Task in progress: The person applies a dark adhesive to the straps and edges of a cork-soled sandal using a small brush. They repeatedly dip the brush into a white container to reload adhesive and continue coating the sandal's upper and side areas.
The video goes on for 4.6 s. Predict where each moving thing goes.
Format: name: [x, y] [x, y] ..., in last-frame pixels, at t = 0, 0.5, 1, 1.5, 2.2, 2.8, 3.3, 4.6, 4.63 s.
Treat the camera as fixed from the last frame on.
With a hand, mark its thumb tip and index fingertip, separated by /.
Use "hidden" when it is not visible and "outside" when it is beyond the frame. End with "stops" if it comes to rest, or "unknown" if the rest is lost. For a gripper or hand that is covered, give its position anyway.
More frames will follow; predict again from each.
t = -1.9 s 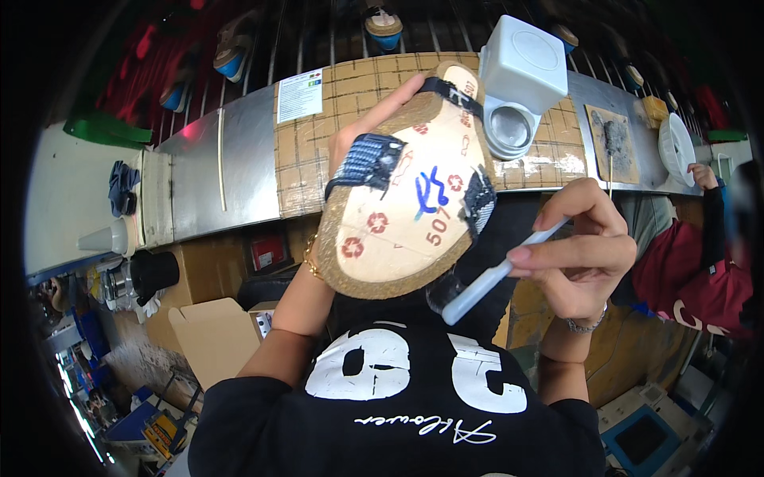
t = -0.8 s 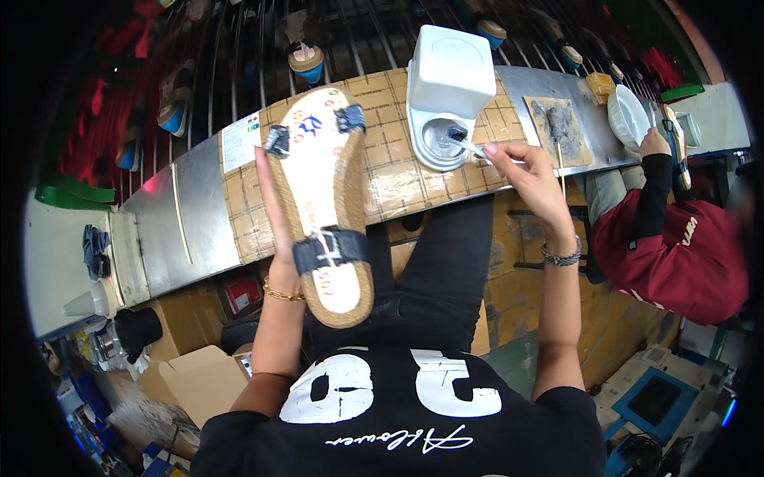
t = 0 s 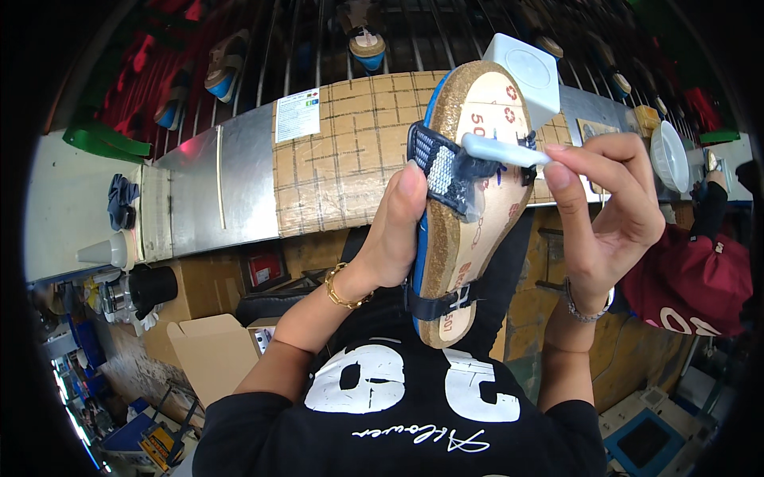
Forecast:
small white-handled brush: [523, 156] [544, 181] [548, 210] [520, 185] [521, 171] [512, 203] [491, 261] [480, 262] [478, 264]
cork sandal on blue last, blue-marked sole: [472, 203] [475, 208] [478, 218] [453, 200] [452, 204] [457, 221] [437, 208] [339, 165] [339, 165]
left hand: [397, 155]/[483, 164] [419, 194]/[488, 204] [414, 201]/[498, 215] [340, 124]/[472, 121] [363, 146]/[481, 146] [365, 110]/[490, 117] [310, 109]/[459, 107] [216, 177]/[270, 89] [218, 179]/[273, 89]
right hand: [546, 168]/[554, 144] [566, 189]/[575, 163] [568, 218]/[579, 183] [540, 190]/[546, 163] [549, 202]/[561, 176] [541, 202]/[539, 177] [525, 267]/[521, 230] [502, 271]/[504, 244] [501, 272]/[502, 246]

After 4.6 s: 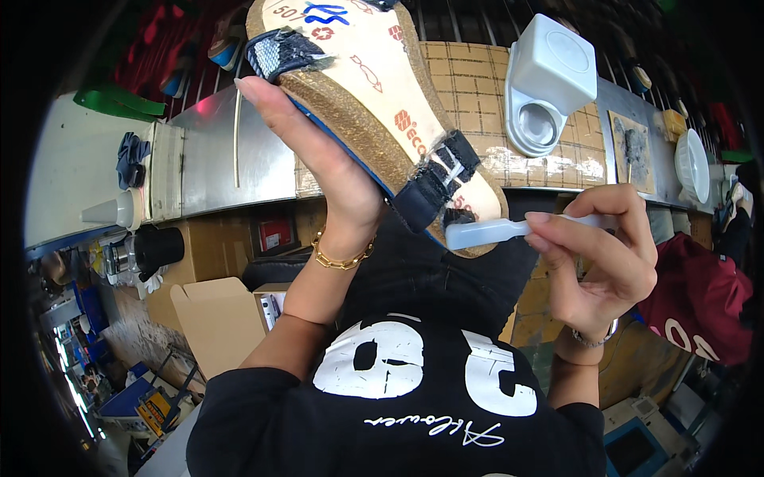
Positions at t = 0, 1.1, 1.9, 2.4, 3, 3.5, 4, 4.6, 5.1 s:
small white-handled brush: [509, 229] [501, 274] [505, 270] [507, 71] [586, 159] [577, 157] [573, 158] [587, 161] [600, 176]
cork sandal on blue last, blue-marked sole: [372, 113] [436, 145] [457, 168] [453, 146] [258, 4] [278, 0] stops
cork sandal on blue last: [352, 10] [352, 10] [352, 10] [352, 10] [352, 10] [352, 10] outside outside outside
left hand: [242, 114]/[305, 35] [376, 29]/[462, 46] [389, 39]/[471, 53] [371, 50]/[466, 73] [245, 15]/[286, 6] [292, 14]/[299, 21] [356, 30]/[327, 5] outside outside
right hand: [530, 242]/[537, 212] [519, 255]/[518, 232] [518, 263]/[520, 239] [537, 97]/[535, 80] [588, 171]/[593, 158] [582, 171]/[586, 158] [577, 171]/[577, 159] [589, 174]/[589, 165] [602, 189]/[602, 177]

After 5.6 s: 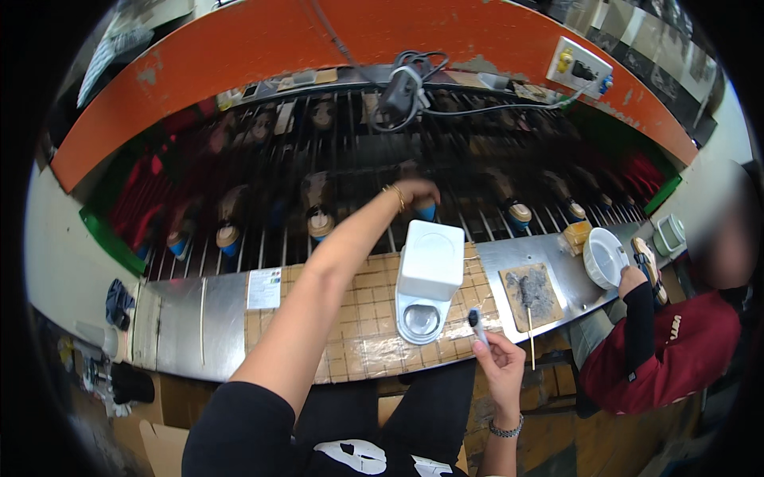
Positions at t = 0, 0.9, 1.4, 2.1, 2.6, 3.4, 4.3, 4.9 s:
small white-handled brush: [480, 330] [465, 319] [445, 318] [448, 325] [427, 328] [444, 361] [419, 359] [425, 350]
cork sandal on blue last: [420, 197] [262, 341] [276, 340] [372, 376] [374, 381] [381, 385] [352, 372] [344, 377]
left hand: [426, 196]/[421, 196] [305, 368]/[290, 263] [283, 373]/[242, 271] [354, 361]/[340, 322] [379, 377]/[352, 344] [375, 372]/[367, 347] [375, 364]/[322, 306] [341, 372]/[294, 329]
right hand: [471, 344]/[472, 331] [479, 327]/[480, 316] [461, 327]/[462, 318] [463, 334]/[464, 321] [447, 339]/[443, 329] [463, 364]/[457, 345] [438, 365]/[437, 349] [447, 358]/[444, 344]

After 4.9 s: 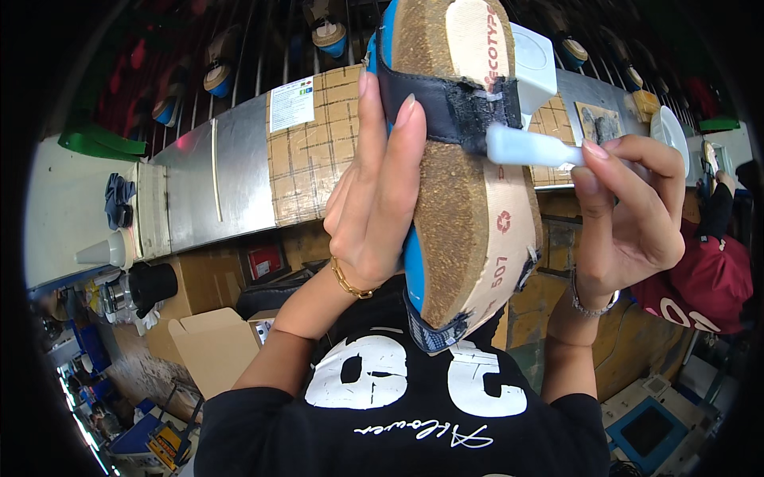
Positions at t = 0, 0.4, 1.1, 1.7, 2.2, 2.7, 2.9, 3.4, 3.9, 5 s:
small white-handled brush: [549, 150] [546, 204] [512, 273] [528, 246] [495, 207] [503, 232] [509, 270] [505, 192] [528, 137] [487, 216]
cork sandal on blue last: [460, 173] [451, 172] [445, 177] [456, 183] [430, 150] [440, 157] [439, 159] [447, 168] [381, 169] [420, 137]
left hand: [416, 183]/[345, 105] [405, 164]/[337, 95] [410, 128]/[359, 71] [461, 150]/[399, 67] [413, 105]/[346, 44] [415, 115]/[359, 47] [416, 117]/[363, 49] [435, 130]/[391, 60] [382, 130]/[328, 75] [400, 114]/[352, 52]
right hand: [574, 168]/[585, 142] [562, 209]/[571, 180] [533, 271]/[544, 256] [542, 212]/[539, 181] [521, 216]/[528, 184] [523, 240]/[533, 214] [536, 263]/[532, 239] [547, 192]/[544, 165] [547, 149]/[547, 140] [488, 248]/[492, 227]

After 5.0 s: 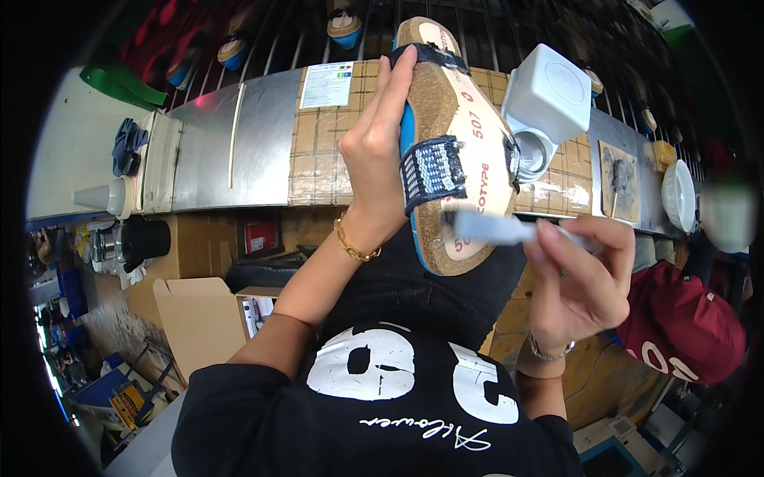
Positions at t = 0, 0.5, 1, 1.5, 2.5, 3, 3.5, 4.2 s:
small white-handled brush: [511, 231] [475, 267] [492, 306] [523, 268] [552, 174] [549, 192] [568, 170] [579, 198]
cork sandal on blue last: [456, 145] [447, 155] [444, 184] [435, 203] [391, 177] [486, 198] [509, 197] [515, 208]
left hand: [440, 119]/[411, 49] [432, 130]/[422, 62] [450, 149]/[448, 83] [471, 175]/[466, 104] [334, 96]/[443, 118] [430, 114]/[513, 142] [451, 147]/[518, 181] [466, 154]/[526, 186]
right hand: [504, 261]/[517, 243] [494, 272]/[502, 253] [513, 282]/[520, 266] [526, 277]/[539, 256] [563, 176]/[557, 178] [564, 202]/[582, 181] [593, 196]/[614, 178] [595, 213]/[619, 196]

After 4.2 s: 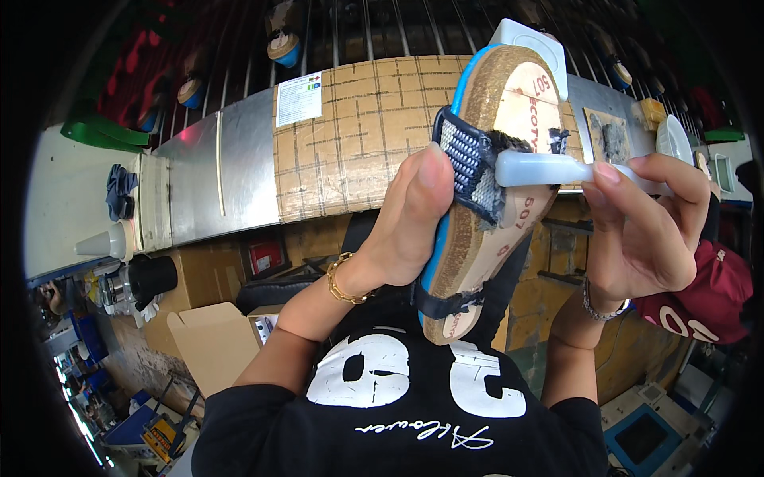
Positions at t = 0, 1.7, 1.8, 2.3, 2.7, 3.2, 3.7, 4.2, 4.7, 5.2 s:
small white-handled brush: [559, 171] [537, 171] [541, 172] [537, 160] [518, 203] [509, 250] [511, 211] [508, 204] [508, 230] [507, 286]
cork sandal on blue last: [489, 193] [470, 189] [470, 189] [476, 197] [468, 195] [460, 192] [421, 165] [432, 168] [436, 178] [429, 179]
left hand: [414, 149]/[504, 167] [392, 117]/[497, 130] [390, 119]/[496, 131] [380, 85]/[505, 107] [362, 71]/[487, 84] [345, 77]/[475, 79] [268, 90]/[426, 59] [303, 75]/[428, 47] [321, 73]/[446, 64] [286, 82]/[446, 64]
right hand: [580, 183]/[601, 162] [566, 208]/[582, 186] [568, 209]/[584, 187] [562, 167]/[571, 140] [550, 206]/[551, 181] [545, 251]/[541, 217] [530, 216]/[532, 195] [528, 213]/[538, 189] [538, 232]/[533, 205] [532, 267]/[528, 234]

